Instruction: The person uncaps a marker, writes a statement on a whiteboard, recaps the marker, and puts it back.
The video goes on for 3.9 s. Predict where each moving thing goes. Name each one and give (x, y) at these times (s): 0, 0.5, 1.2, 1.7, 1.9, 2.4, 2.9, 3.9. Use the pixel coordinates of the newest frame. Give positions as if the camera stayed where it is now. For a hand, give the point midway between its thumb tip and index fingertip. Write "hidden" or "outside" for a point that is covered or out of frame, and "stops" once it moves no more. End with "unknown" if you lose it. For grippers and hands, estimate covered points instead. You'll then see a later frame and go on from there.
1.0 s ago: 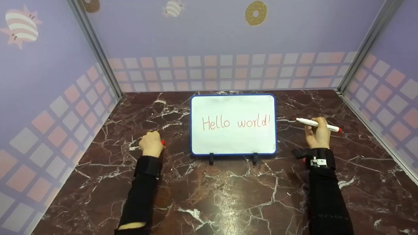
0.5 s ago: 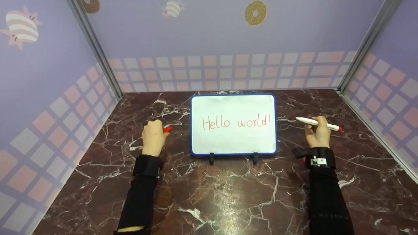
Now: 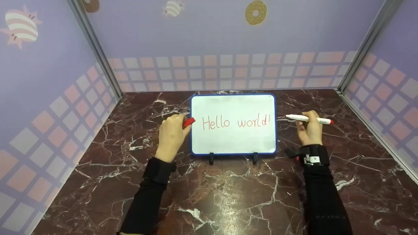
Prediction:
white marker with red end: (310, 119) (272, 121) (250, 129) (248, 131) (248, 130) (247, 131) (242, 127) (240, 128)
red marker cap: (189, 122) (211, 131) (223, 141) (226, 141) (226, 141) (224, 139) (220, 134) (220, 132)
left hand: (186, 121) (205, 131) (218, 140) (220, 141) (220, 140) (221, 139) (217, 134) (215, 130)
right hand: (302, 113) (266, 116) (242, 127) (238, 128) (238, 128) (235, 128) (239, 115) (226, 127)

